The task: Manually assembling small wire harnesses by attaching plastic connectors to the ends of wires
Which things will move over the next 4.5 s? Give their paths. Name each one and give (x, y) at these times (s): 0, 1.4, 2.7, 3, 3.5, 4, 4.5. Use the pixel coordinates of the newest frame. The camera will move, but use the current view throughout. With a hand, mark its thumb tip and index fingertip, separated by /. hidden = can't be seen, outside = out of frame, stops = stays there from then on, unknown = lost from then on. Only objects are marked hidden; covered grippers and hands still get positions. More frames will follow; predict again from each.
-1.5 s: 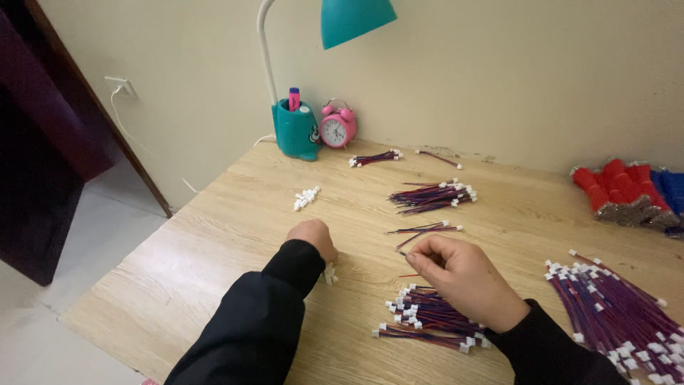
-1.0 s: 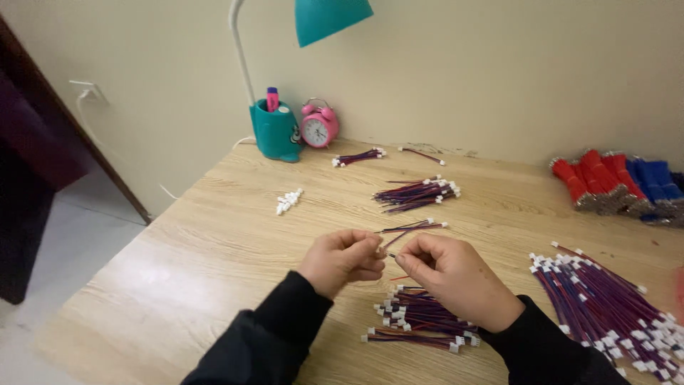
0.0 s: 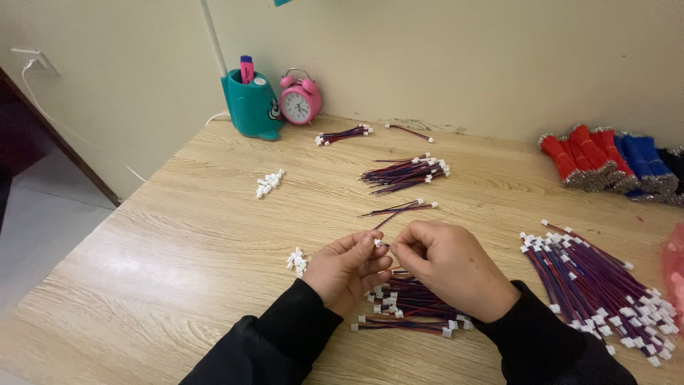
red and blue wire pair with white plug: (392, 248) (392, 248) (390, 245) (391, 246) (389, 248) (419, 272) (419, 272)
red and blue wire pair with white plug: (402, 210) (402, 210) (402, 210) (402, 210) (402, 210) (402, 210) (413, 202)
left hand: (371, 239)/(379, 238) (376, 241)/(382, 237) (369, 239)/(375, 238) (372, 240)/(377, 239) (374, 242)/(377, 242) (386, 255)/(386, 256) (375, 249)/(380, 246)
right hand: (397, 247)/(404, 259) (394, 247)/(403, 257) (393, 254)/(402, 259) (397, 249)/(406, 255) (391, 248)/(399, 252) (445, 205)/(440, 204) (435, 207)/(438, 211)

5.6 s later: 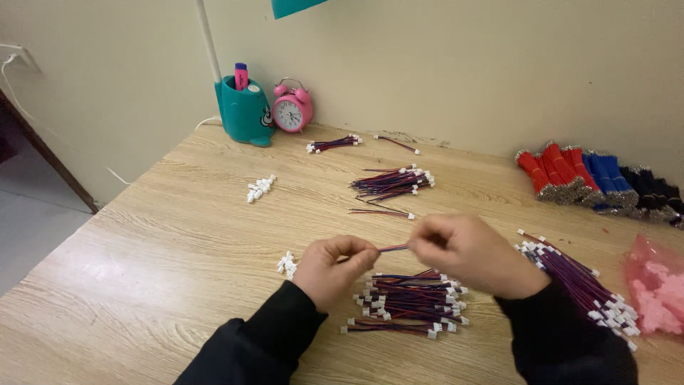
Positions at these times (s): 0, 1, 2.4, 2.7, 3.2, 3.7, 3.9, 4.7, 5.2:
red and blue wire pair with white plug: (398, 247) (384, 244) (380, 248) (377, 253) (368, 257) stops
left hand: (374, 251)/(375, 249) (368, 250)/(366, 240) (360, 237)/(365, 237) (316, 227)/(320, 216) (356, 248)/(357, 249) (357, 249)/(359, 249) (357, 250)/(360, 250) (359, 249)/(359, 245) (359, 252)/(360, 252)
right hand: (414, 247)/(411, 251) (394, 245)/(393, 253) (386, 247)/(385, 253) (383, 252)/(385, 258) (375, 258)/(375, 262) stops

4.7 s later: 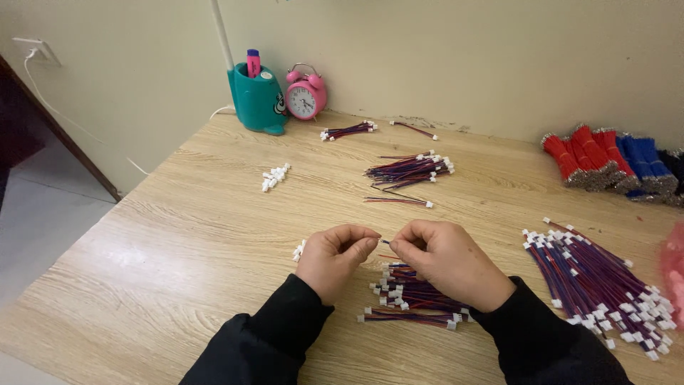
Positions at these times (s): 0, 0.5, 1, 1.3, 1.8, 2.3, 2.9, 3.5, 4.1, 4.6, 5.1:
small white plastic connector: hidden hidden hidden hidden hidden (304, 254) (341, 238) (377, 246) (376, 252) stops
left hand: (375, 239)/(376, 235) (376, 242)/(377, 241) (374, 237)/(379, 241) (375, 239)/(376, 242) (368, 236)/(369, 240) (304, 271)/(306, 248) (340, 243)/(342, 237) (368, 239)/(378, 240) (368, 242)/(380, 243) stops
right hand: (397, 243)/(397, 251) (395, 248)/(396, 254) (396, 243)/(398, 249) (394, 247)/(396, 254) (393, 248)/(398, 259) (395, 250)/(396, 254) (393, 250)/(393, 253) (394, 249)/(395, 257) (393, 255)/(396, 259) (395, 256)/(401, 261) (392, 260)/(402, 264)

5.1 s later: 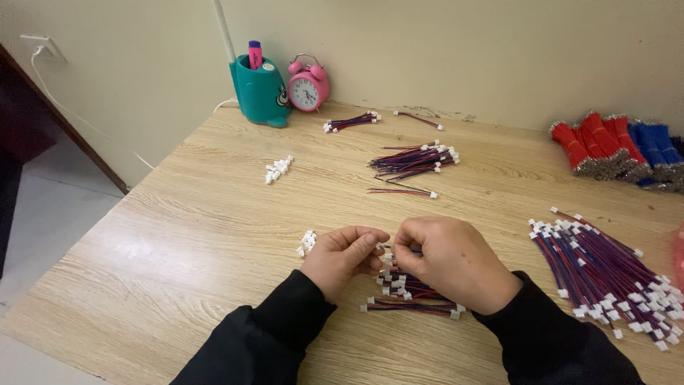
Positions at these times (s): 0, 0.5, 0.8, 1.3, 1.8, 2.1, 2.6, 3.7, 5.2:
red and blue wire pair with white plug: (391, 247) (389, 246) (389, 243) (389, 244) (389, 240) (389, 243) (387, 241) (381, 237) (382, 239)
small white plastic connector: (379, 246) (379, 244) (378, 241) (384, 241) (381, 238) (381, 240) (379, 237) (371, 231) (372, 235)
left hand: (374, 236)/(384, 236) (374, 234)/(378, 229) (373, 233)/(379, 233) (375, 237)/(380, 235) (373, 237)/(379, 236) (376, 239)/(380, 239) (373, 238)/(377, 236) (367, 228)/(368, 229) (369, 233)/(369, 223)
right hand: (394, 250)/(404, 254) (394, 248)/(398, 253) (392, 243)/(397, 248) (392, 244)/(394, 251) (393, 242)/(395, 247) (391, 244)/(394, 248) (390, 241)/(390, 246) (382, 239)/(377, 239) (383, 238)/(391, 244)

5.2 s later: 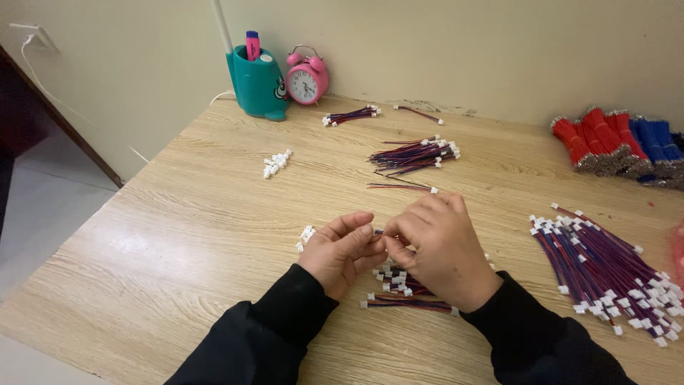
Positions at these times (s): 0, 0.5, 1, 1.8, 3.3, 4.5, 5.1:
red and blue wire pair with white plug: (383, 234) (380, 232) (382, 233) (431, 250) hidden hidden hidden
small white plastic connector: (373, 231) (371, 229) (374, 230) (400, 249) hidden hidden hidden
red and blue wire pair with white plug: (402, 187) (402, 187) (402, 187) (403, 187) (428, 233) (410, 233) (404, 236)
left hand: (370, 228)/(369, 219) (367, 226)/(367, 215) (371, 228)/(371, 219) (395, 252)/(397, 249) (410, 237)/(411, 245) (384, 232)/(386, 231) (384, 233)/(385, 238)
right hand: (385, 234)/(393, 240) (379, 231)/(388, 236) (382, 229)/(394, 238) (427, 194)/(433, 181) (428, 243)/(430, 236) (414, 233)/(418, 244) (410, 237)/(412, 249)

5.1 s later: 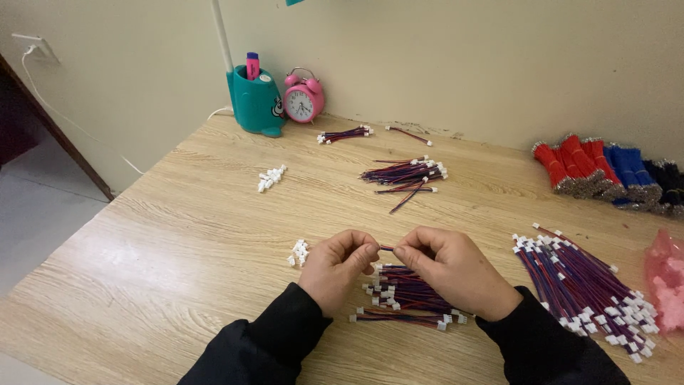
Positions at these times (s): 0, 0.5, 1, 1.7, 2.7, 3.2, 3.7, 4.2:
right hand: (399, 250)/(400, 262) (394, 253)/(395, 263) (398, 250)/(397, 256) (395, 255)/(396, 260) (395, 262)/(396, 269) (394, 266)/(395, 269) (398, 258)/(399, 263) (397, 258)/(396, 267)

